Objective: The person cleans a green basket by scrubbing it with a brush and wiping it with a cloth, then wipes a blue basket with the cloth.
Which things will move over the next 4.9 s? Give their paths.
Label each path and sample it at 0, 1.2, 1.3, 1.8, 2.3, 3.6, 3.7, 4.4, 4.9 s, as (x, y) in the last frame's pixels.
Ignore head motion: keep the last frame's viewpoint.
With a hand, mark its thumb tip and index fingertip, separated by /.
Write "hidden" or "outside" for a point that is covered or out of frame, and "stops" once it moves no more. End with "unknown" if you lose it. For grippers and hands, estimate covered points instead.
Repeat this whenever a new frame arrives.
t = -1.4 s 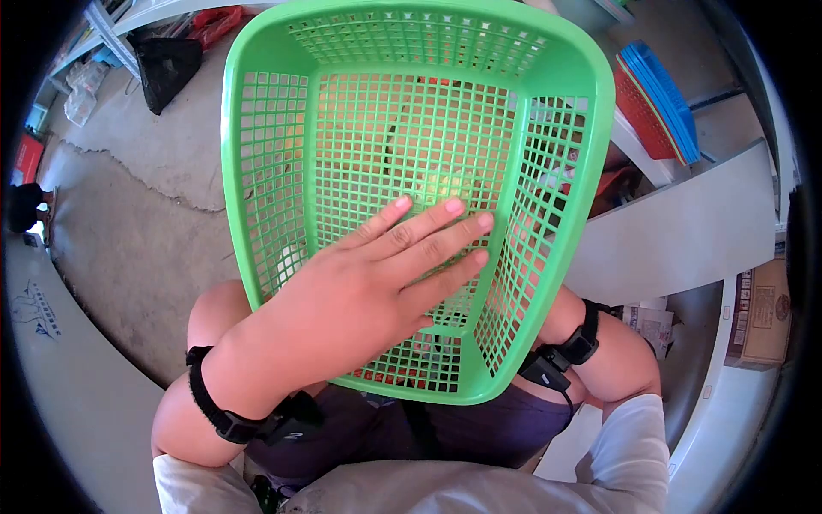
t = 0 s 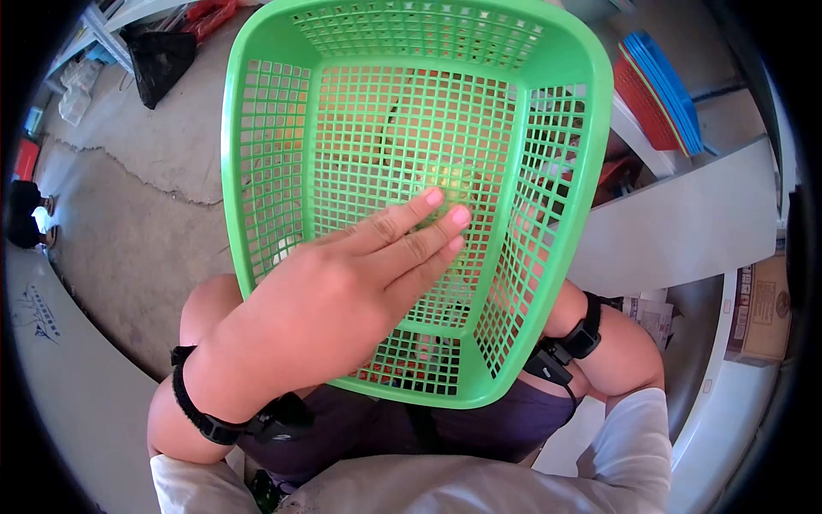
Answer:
green plastic mesh basket: (414, 193) (414, 185) (413, 185) (412, 184) (412, 173) (427, 183) (429, 183) (424, 188) (432, 194)
pink scrub brush with yellow bristles: (443, 190) (447, 233) (446, 233) (443, 232) hidden hidden hidden hidden hidden
left hand: (376, 286)/(454, 243) (414, 301)/(465, 142) (415, 301)/(466, 141) (412, 298)/(460, 137) (420, 294)/(466, 139) (417, 269)/(446, 168) (412, 265)/(443, 167) (407, 275)/(438, 174) (419, 291)/(459, 174)
right hand: (485, 212)/(433, 199) (494, 211)/(440, 182) stops

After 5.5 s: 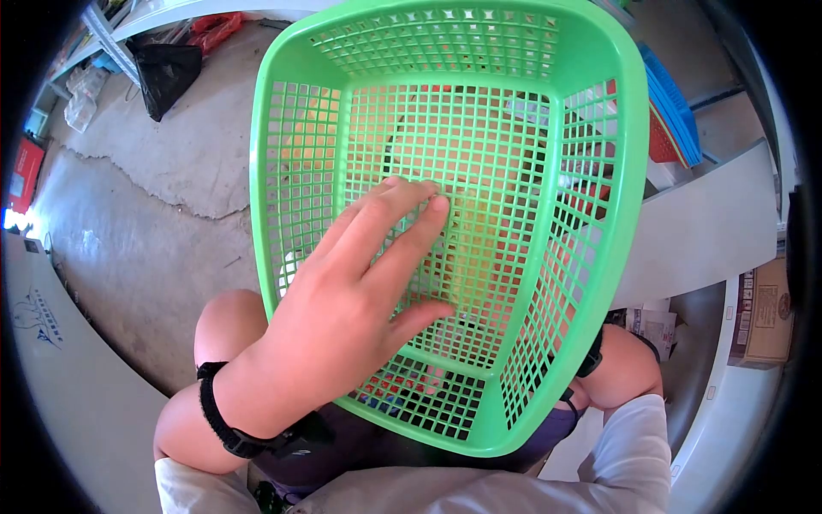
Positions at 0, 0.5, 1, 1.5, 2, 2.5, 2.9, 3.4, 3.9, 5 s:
green plastic mesh basket: (443, 218) (444, 222) (437, 228) (379, 208) (424, 212) (429, 191) (427, 188) (405, 188) stops
pink scrub brush with yellow bristles: hidden hidden hidden (499, 248) (525, 319) (575, 296) (558, 331) (540, 348) (554, 335) (549, 330)
left hand: (432, 313)/(454, 208) (431, 317)/(453, 233) (429, 316)/(450, 221) (282, 191)/(404, 176) (257, 352)/(374, 243) (254, 359)/(375, 220) (257, 375)/(376, 238) (246, 386)/(353, 258) (244, 396)/(351, 260) (241, 385)/(347, 242)

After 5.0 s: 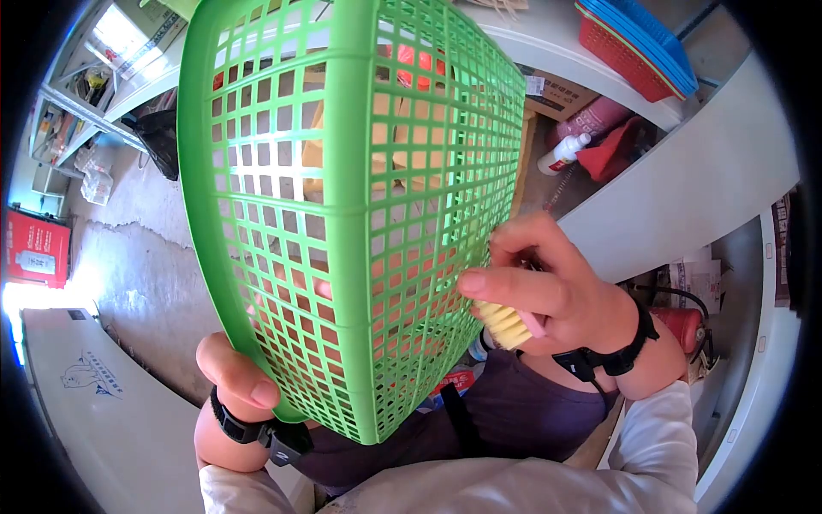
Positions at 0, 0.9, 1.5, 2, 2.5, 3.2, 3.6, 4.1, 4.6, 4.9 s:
green plastic mesh basket: (357, 206) (373, 240) (376, 242) (373, 244) (388, 259) (392, 272) (391, 266) (388, 257) stops
pink scrub brush with yellow bristles: (511, 320) (497, 297) (494, 307) (490, 313) (495, 320) (517, 322) (519, 328) (525, 320) (519, 337) (524, 337)
left hand: (246, 392)/(314, 267) (267, 367)/(338, 279) (271, 371)/(349, 292) (266, 379)/(345, 284) (279, 368)/(348, 307) (270, 364)/(349, 300) (267, 364)/(347, 274) (265, 377)/(329, 283) (261, 386)/(332, 289) (261, 385)/(334, 293)
right hand: (483, 303)/(454, 286) (483, 289)/(458, 280) (472, 309)/(462, 279) (470, 313)/(458, 283) (485, 310)/(468, 301) (489, 312)/(476, 300) (494, 307)/(471, 302) (495, 311)/(475, 289) (484, 312)/(460, 310) (494, 314)/(468, 305)

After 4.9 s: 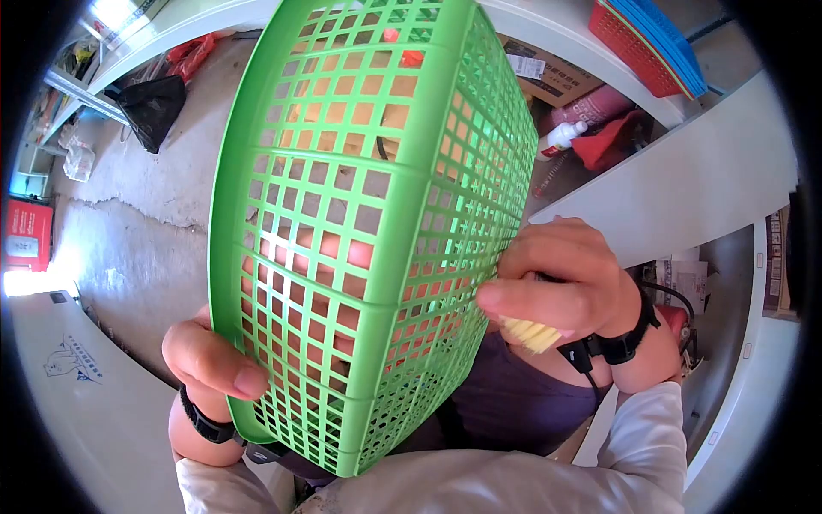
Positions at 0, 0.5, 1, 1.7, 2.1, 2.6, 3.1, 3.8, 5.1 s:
green plastic mesh basket: (372, 229) (374, 232) (373, 236) (372, 236) (370, 234) (369, 227) (381, 219) (377, 222) (390, 227)
pink scrub brush with yellow bristles: (532, 332) (513, 324) (515, 315) (504, 324) (516, 326) (527, 311) (564, 286) (539, 271) (553, 260)
left hand: (230, 380)/(312, 273) (238, 374)/(317, 250) (227, 354)/(319, 266) (235, 360)/(323, 267) (221, 366)/(310, 254) (234, 370)/(310, 259) (255, 374)/(345, 263) (294, 383)/(357, 275) (286, 361)/(374, 258)
right hand: (495, 303)/(472, 293) (494, 295)/(469, 280) (487, 292)/(470, 282) (483, 296)/(461, 285) (488, 289)/(461, 287) (488, 289)/(476, 263) (493, 274)/(528, 247) (487, 255)/(508, 240) (495, 255)/(537, 225)

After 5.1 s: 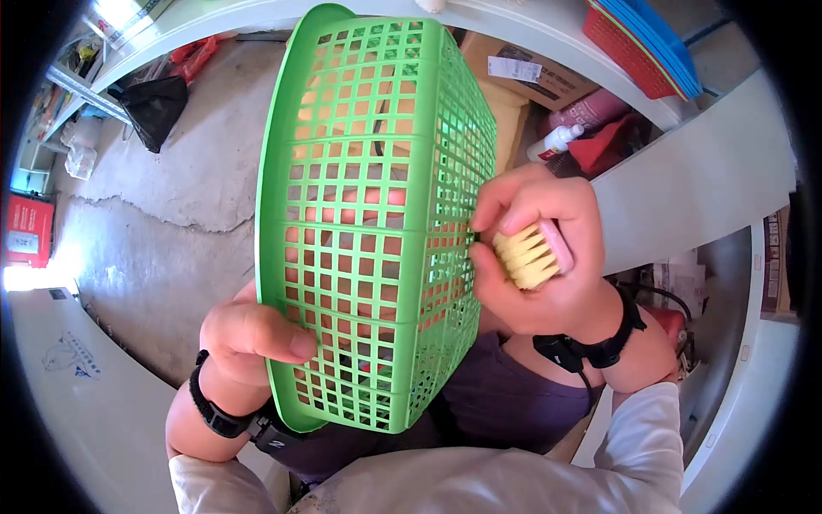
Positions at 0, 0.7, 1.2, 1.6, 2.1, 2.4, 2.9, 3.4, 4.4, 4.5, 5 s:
green plastic mesh basket: (375, 221) (377, 220) (393, 224) (399, 228) (388, 227) (389, 228) (396, 232) (402, 240) (407, 254) (408, 253) (397, 249)
pink scrub brush with yellow bristles: (533, 253) (522, 246) (545, 264) (554, 272) (554, 297) (536, 310) (538, 308) (533, 326) (567, 288) (568, 285) (549, 306)
left hand: (275, 347)/(360, 250) (285, 357)/(358, 263) (279, 375)/(364, 300) (282, 377)/(372, 287) (260, 337)/(339, 263) (264, 327)/(348, 262) (271, 328)/(360, 266) (275, 327)/(365, 268) (254, 322)/(351, 274) (269, 326)/(352, 277) (252, 317)/(334, 267)
right hand: (478, 249)/(513, 218) (478, 248)/(494, 208) (494, 262)/(517, 232) (502, 267)/(533, 245) (496, 269)/(515, 267) (501, 291)/(500, 278) (504, 291)/(497, 281) (502, 296)/(496, 289) (503, 280)/(539, 284) (504, 278)/(546, 278) (506, 294)/(509, 290)

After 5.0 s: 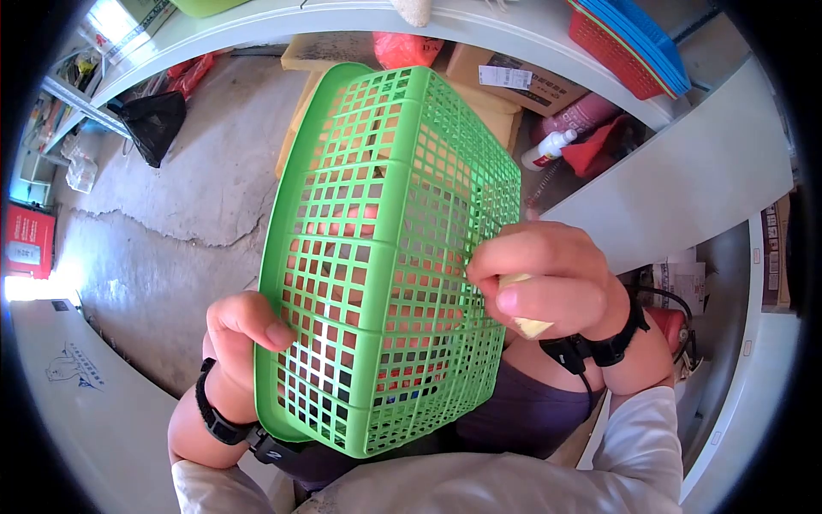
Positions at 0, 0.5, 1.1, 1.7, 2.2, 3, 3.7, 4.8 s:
green plastic mesh basket: (388, 261) (385, 259) (370, 253) (375, 243) (371, 239) (339, 191) (366, 186) (348, 203)
pink scrub brush with yellow bristles: (530, 312) (518, 329) (514, 327) (526, 329) (524, 326) (521, 268) (509, 241) (513, 249)
left hand: (252, 328)/(329, 280) (252, 334)/(318, 287) (252, 337)/(329, 278) (239, 348)/(319, 272) (246, 367)/(322, 272) (315, 406)/(364, 287) (354, 395)/(390, 274) (356, 406)/(386, 281)
right hand: (489, 302)/(488, 298) (479, 295)/(483, 298) (465, 292)/(459, 287) (481, 306)/(483, 311) (482, 304)/(481, 302) (457, 260)/(469, 221) (449, 246)/(462, 185) (447, 269)/(457, 206)

